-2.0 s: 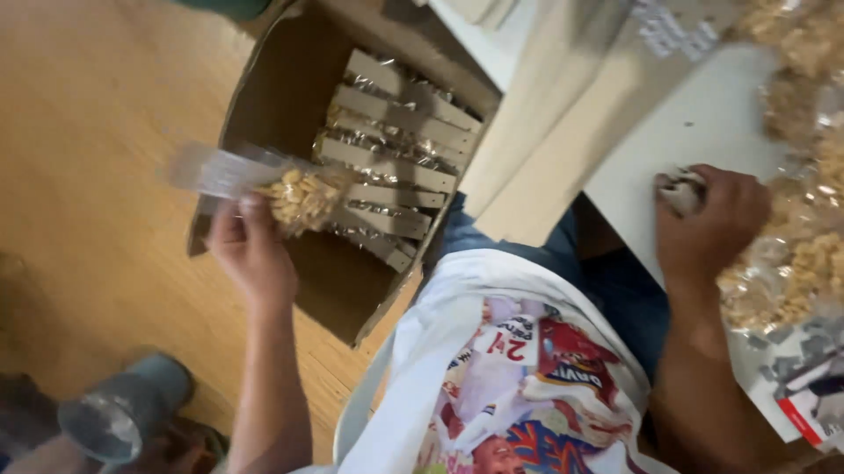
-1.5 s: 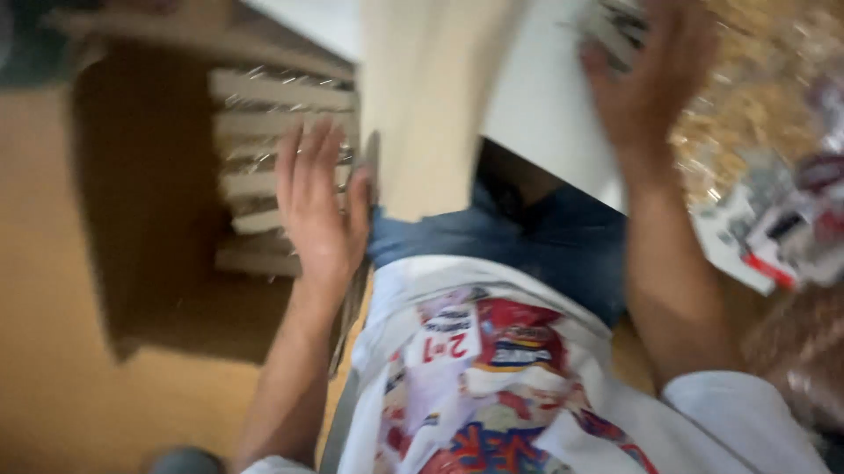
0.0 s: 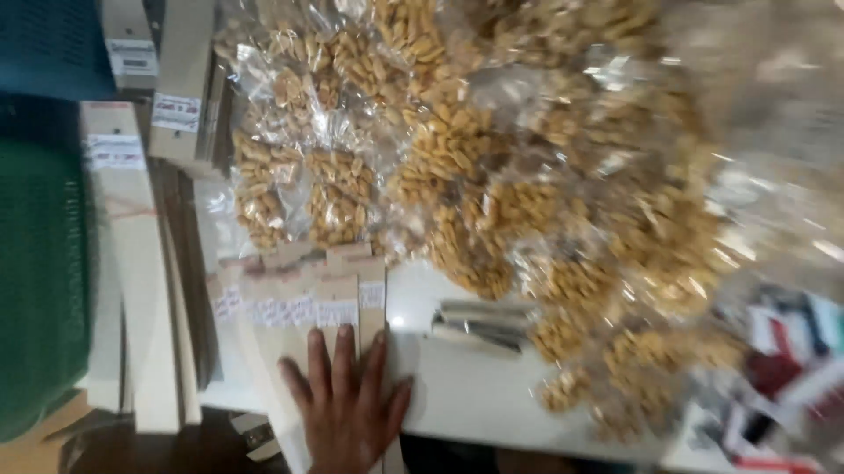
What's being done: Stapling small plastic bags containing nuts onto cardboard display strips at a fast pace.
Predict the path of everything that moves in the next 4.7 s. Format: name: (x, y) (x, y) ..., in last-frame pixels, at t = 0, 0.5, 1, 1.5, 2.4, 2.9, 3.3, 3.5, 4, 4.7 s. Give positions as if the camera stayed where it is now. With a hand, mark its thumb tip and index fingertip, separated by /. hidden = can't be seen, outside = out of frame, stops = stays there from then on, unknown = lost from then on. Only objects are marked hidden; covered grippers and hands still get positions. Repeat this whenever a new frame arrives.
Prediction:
beige stapler: (477, 327) (477, 327) (473, 323) (496, 153) (488, 349) (499, 380) (532, 367) (548, 363) (589, 368) (564, 339)
labeled cardboard display strip: (336, 323) (336, 323) (336, 323) (351, 382) (375, 354) (287, 189) (446, 167) (453, 199) (471, 247) (483, 243)
fanned stack of cardboard strips: (297, 355) (288, 398) (281, 383) (289, 413) (309, 385) stops
left hand: (412, 383)/(380, 336) (407, 388)/(391, 351) (410, 404)/(396, 358) outside/(351, 457) outside (354, 361)/(364, 345) (442, 379)/(472, 331) (470, 368)/(480, 328) (495, 403)/(507, 359) (474, 401)/(473, 355)
right hand: (440, 332)/(445, 299) outside/(483, 443) (462, 355)/(470, 311) (501, 202)/(483, 138) (515, 320)/(487, 324) (507, 360)/(492, 361) (511, 392)/(527, 359) (508, 393)/(527, 351) (530, 386)/(553, 343) (536, 350)/(535, 382)

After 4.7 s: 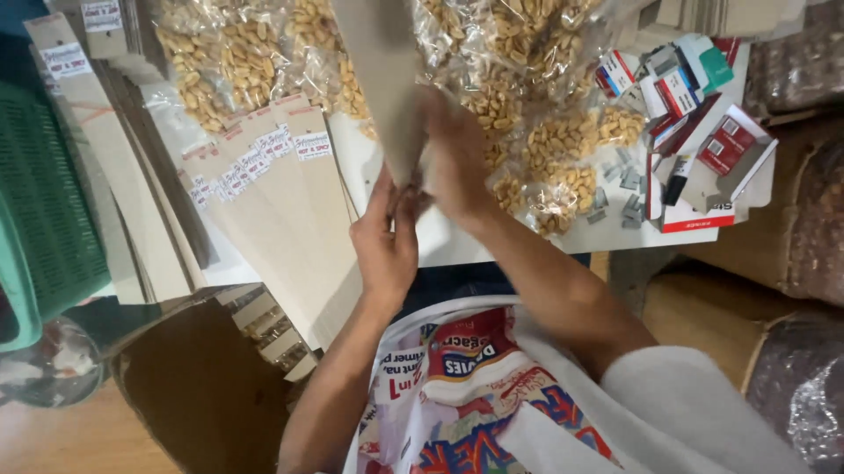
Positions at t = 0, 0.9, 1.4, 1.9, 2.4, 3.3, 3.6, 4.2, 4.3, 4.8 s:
beige stapler: (442, 105) (404, 120) (385, 72) (444, 130) (394, 124) (424, 108) (388, 104) (422, 26) (416, 18) (440, 56)
labeled cardboard display strip: (382, 72) (332, 77) (281, 69) (245, 75) (314, 72) (298, 67) (299, 72) (265, 83) (272, 85) (286, 82)
small clear bag of nuts: (413, 200) (358, 209) (393, 209) (372, 210) (384, 233) hidden hidden hidden hidden hidden
small clear bag of nuts: hidden hidden hidden (425, 159) (388, 182) (388, 196) (393, 213) hidden hidden hidden
small clear bag of nuts: hidden hidden hidden hidden hidden (434, 148) (383, 186) (372, 194) (371, 187) (378, 188)
left hand: (403, 198)/(389, 156) (338, 158)/(382, 167) (358, 177)/(377, 195) (338, 190)/(340, 175) (360, 172)/(376, 155) (354, 172)/(351, 156) (352, 170)/(374, 185) (338, 180)/(350, 183) (338, 177)/(325, 158) (337, 172)/(330, 155)
right hand: (421, 118)/(431, 150) (383, 133)/(392, 114) (357, 76)/(365, 132) (445, 147)/(449, 109) (368, 142)/(389, 129) (404, 155)/(394, 129) (361, 122)/(372, 115) (406, 42)/(428, 36) (402, 25)/(419, 6) (408, 61)/(405, 61)

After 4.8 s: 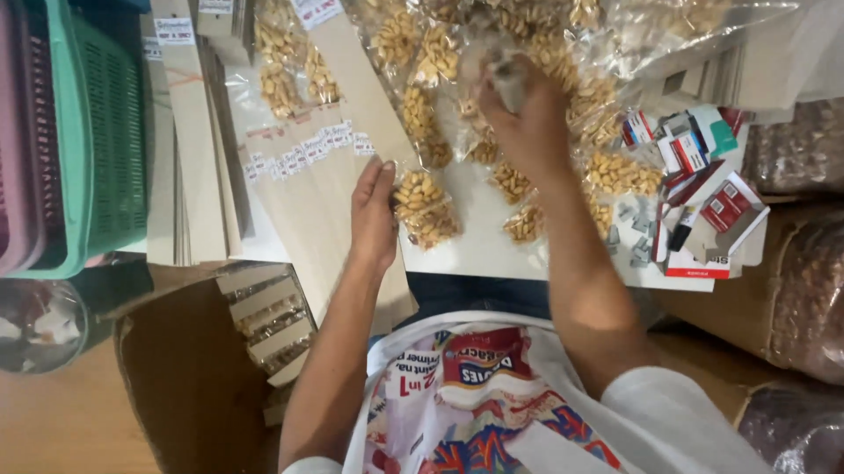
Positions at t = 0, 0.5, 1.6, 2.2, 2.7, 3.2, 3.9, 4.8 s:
beige stapler: (508, 82) (436, 116) (457, 129) (463, 117) (467, 128) (467, 83) (522, 108) (461, 78)
labeled cardboard display strip: (359, 86) (383, 88) (413, 100) (410, 133) (398, 120) (417, 133) (392, 132) (425, 132)
small clear bag of nuts: (418, 192) (434, 214) hidden hidden hidden hidden hidden hidden
small clear bag of nuts: (481, 53) (428, 185) (442, 213) hidden hidden hidden hidden hidden
small clear bag of nuts: hidden hidden (437, 186) (445, 207) (439, 218) hidden hidden hidden
small clear bag of nuts: hidden hidden hidden hidden hidden hidden (537, 65) (443, 177)
left hand: (389, 169)/(378, 158) (406, 169)/(424, 183) (390, 160)/(434, 156) (418, 191)/(424, 215) (381, 166)/(403, 151) (419, 176)/(403, 219) (392, 155)/(389, 192) (414, 153)/(407, 192)
right hand: (480, 81)/(477, 80) (412, 132)/(424, 108) (440, 149)/(444, 103) (439, 117)/(431, 133) (438, 138)/(440, 138) (455, 81)/(430, 119) (507, 116)/(520, 98) (432, 83)/(435, 71)

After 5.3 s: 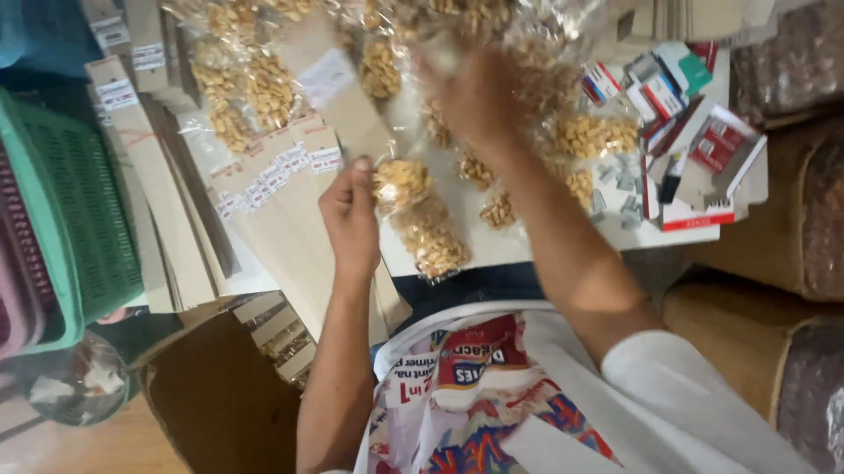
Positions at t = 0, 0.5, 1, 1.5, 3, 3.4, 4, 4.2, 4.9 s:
beige stapler: (442, 55) (402, 105) (400, 35) (480, 58) (446, 189) (449, 186) (367, 286) (389, 272) outside
labeled cardboard display strip: (367, 136) (368, 138) (383, 145) (360, 145) (111, 454) hidden hidden hidden hidden
labeled cardboard display strip: hidden hidden hidden hidden hidden hidden (285, 225) (313, 224) (309, 235)
small clear bag of nuts: hidden (390, 173) (409, 189) (381, 168) hidden hidden hidden hidden hidden
small clear bag of nuts: hidden hidden hidden (425, 40) (156, 433) hidden hidden hidden hidden
left hand: (362, 164)/(363, 207) (326, 149)/(370, 137) (384, 168)/(402, 159) (337, 147)/(330, 135) outside/(112, 465) (304, 295)/(314, 279) (353, 272)/(293, 260) (360, 271)/(303, 259) (330, 278)/(301, 262)
right hand: (414, 55)/(420, 56) (390, 134)/(383, 103) (377, 38)/(376, 96) (458, 70)/(459, 43) (429, 169)/(434, 186) (428, 171)/(436, 187) (364, 301)/(359, 272) (384, 274)/(372, 249) outside

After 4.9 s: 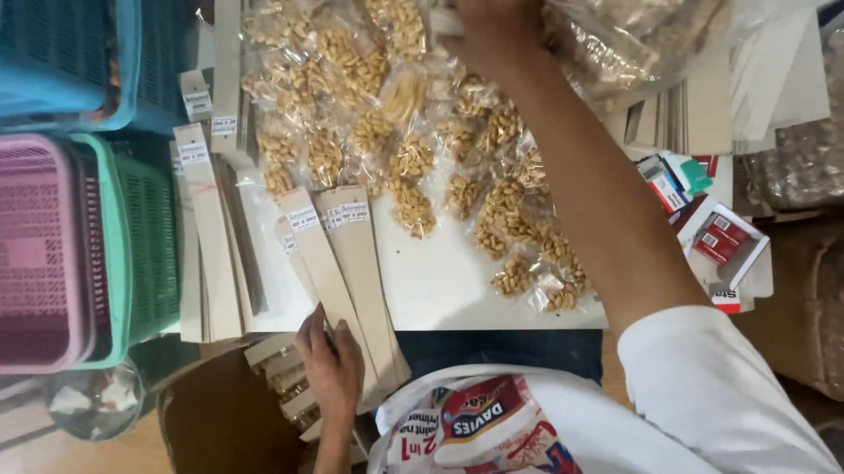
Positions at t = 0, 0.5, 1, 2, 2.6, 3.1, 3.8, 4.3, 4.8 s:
beige stapler: (446, 22) (445, 121) (422, 247) (437, 211) (428, 173) (487, 195) (411, 183) (493, 198) (422, 212)
labeled cardboard display strip: (330, 287) (331, 291) (267, 239) (362, 186) (378, 162) (317, 170) (360, 175) (335, 174) (359, 182)
small clear bag of nuts: (413, 211) (413, 211) (406, 257) (411, 269) (402, 259) (386, 266) hidden hidden hidden
small clear bag of nuts: hidden hidden hidden hidden hidden (407, 242) (404, 266) (404, 270) hidden
small clear bag of nuts: hidden hidden hidden hidden hidden hidden hidden (456, 233) (413, 270)
left hand: (343, 330)/(319, 312) (366, 367)/(336, 365) (334, 348)/(328, 335) (389, 254)/(397, 231) (404, 253)/(360, 225) (366, 247)/(365, 271) (386, 260)/(401, 263) (373, 256)/(371, 236) (388, 251)/(404, 259)
right hand: (443, 43)/(446, 3) (439, 135)/(414, 90) (431, 225)/(424, 225) (402, 226)/(411, 197) (415, 171)/(383, 183) (438, 217)/(443, 220) (393, 184)/(379, 200) (473, 213)/(483, 199) (400, 224)/(414, 217)

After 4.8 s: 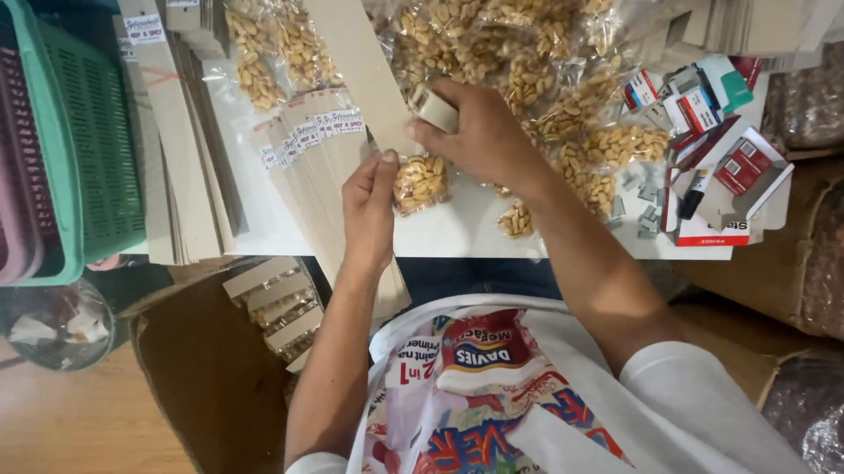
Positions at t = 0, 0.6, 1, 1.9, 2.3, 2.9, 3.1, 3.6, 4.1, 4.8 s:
beige stapler: (434, 109) (438, 127) (428, 121) (448, 123) (475, 126) (411, 87) (418, 101) (451, 106) (465, 115) (390, 86)
labeled cardboard display strip: (359, 66) (301, 86) (321, 76) (333, 90) (317, 88) (343, 99) (382, 122) (298, 130) (301, 122) (358, 131)
small clear bag of nuts: (419, 179) (413, 198) (406, 195) hidden hidden hidden hidden hidden hidden hidden
small clear bag of nuts: hidden hidden (424, 151) (424, 206) hidden hidden hidden hidden hidden hidden
small clear bag of nuts: hidden hidden hidden hidden (406, 188) (412, 195) (423, 212) (383, 201) hidden hidden
small clear bag of nuts: hidden hidden hidden hidden hidden hidden hidden (409, 153) (395, 199) (400, 213)
left hand: (391, 156)/(409, 168) (381, 178)/(385, 211) (367, 170)/(369, 158) (394, 190)/(409, 208) (371, 177)/(360, 168) (379, 181)/(395, 201) (400, 190)/(396, 223) (339, 183)/(337, 177) (344, 183)/(334, 174) (374, 195)/(402, 192)
right hand: (407, 122)/(422, 116) (439, 145)/(418, 90) (415, 150)/(406, 120) (445, 139)/(438, 138) (438, 160)/(437, 151) (386, 90)/(393, 126) (398, 85)/(400, 137) (410, 132)/(420, 120) (424, 147)/(422, 146) (366, 93)/(347, 117)

